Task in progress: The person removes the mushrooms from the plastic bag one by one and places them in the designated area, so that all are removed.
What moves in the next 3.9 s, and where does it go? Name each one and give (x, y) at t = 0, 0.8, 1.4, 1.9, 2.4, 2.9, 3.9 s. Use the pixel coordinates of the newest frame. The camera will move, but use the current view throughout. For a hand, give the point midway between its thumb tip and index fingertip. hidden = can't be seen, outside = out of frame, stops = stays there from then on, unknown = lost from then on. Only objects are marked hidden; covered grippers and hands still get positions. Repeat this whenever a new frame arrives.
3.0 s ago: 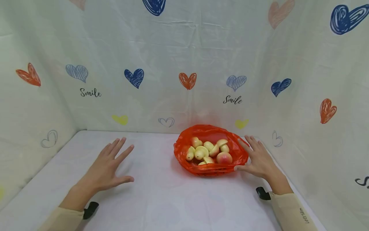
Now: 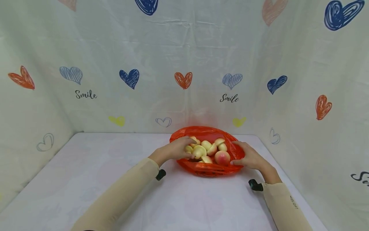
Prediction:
cream toy mushroom with pink cap: (189, 150) (188, 151) (187, 151) (188, 150) (190, 152) (189, 154) (159, 148)
left hand: (194, 152) (190, 153) (191, 153) (191, 151) (192, 152) (191, 155) (159, 150)

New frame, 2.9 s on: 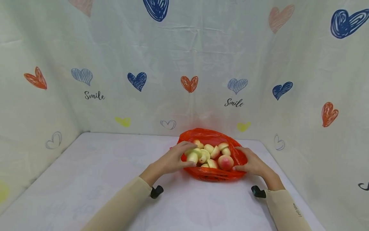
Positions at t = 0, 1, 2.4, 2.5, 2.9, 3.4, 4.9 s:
cream toy mushroom with pink cap: (193, 156) (163, 150) stops
left hand: (195, 157) (164, 152) (162, 152) (163, 151) (163, 151) (163, 151) (168, 153)

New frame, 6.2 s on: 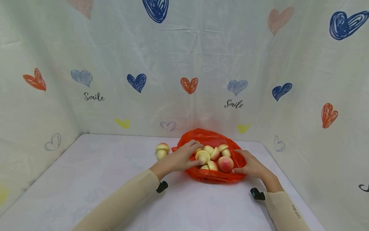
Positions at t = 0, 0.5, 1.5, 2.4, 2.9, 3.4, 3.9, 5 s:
cream toy mushroom with pink cap: (203, 157) (203, 157) (203, 157) (203, 156) (202, 156) (198, 160) (183, 158) (147, 151)
left hand: (203, 157) (204, 155) (206, 158) (206, 156) (204, 158) (198, 164) (182, 163) (146, 154)

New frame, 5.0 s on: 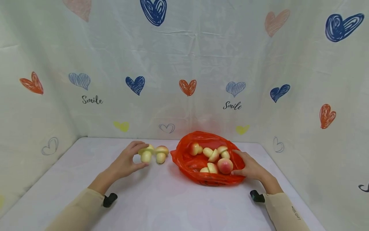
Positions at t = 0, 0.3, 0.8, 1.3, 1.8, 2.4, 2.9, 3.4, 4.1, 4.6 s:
left hand: (145, 157) (144, 157) (144, 156) (145, 156) (146, 156) (147, 156) (146, 155) (145, 155) (153, 157) (178, 159)

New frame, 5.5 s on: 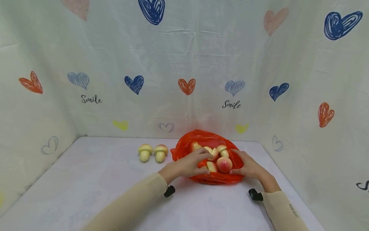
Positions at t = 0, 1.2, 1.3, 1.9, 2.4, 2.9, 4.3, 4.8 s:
cream toy mushroom with pink cap: (210, 167) (209, 166) (208, 165) (205, 163) (204, 163) (204, 160) (182, 157) (165, 153)
left hand: (211, 167) (213, 168) (212, 166) (207, 164) (206, 164) (205, 161) (182, 158) (164, 155)

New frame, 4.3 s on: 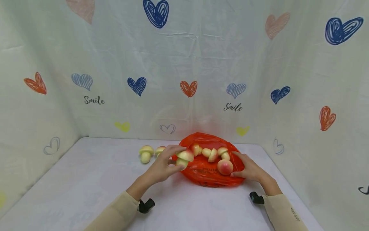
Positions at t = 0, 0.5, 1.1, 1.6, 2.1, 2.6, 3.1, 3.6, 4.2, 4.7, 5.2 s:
cream toy mushroom with pink cap: (184, 158) (167, 155) (147, 145) (138, 146) (133, 147) (131, 148) stops
left hand: (184, 159) (166, 157) (145, 146) (136, 147) (130, 146) (129, 148) (130, 152) (131, 152) (131, 151) (137, 149) (159, 151)

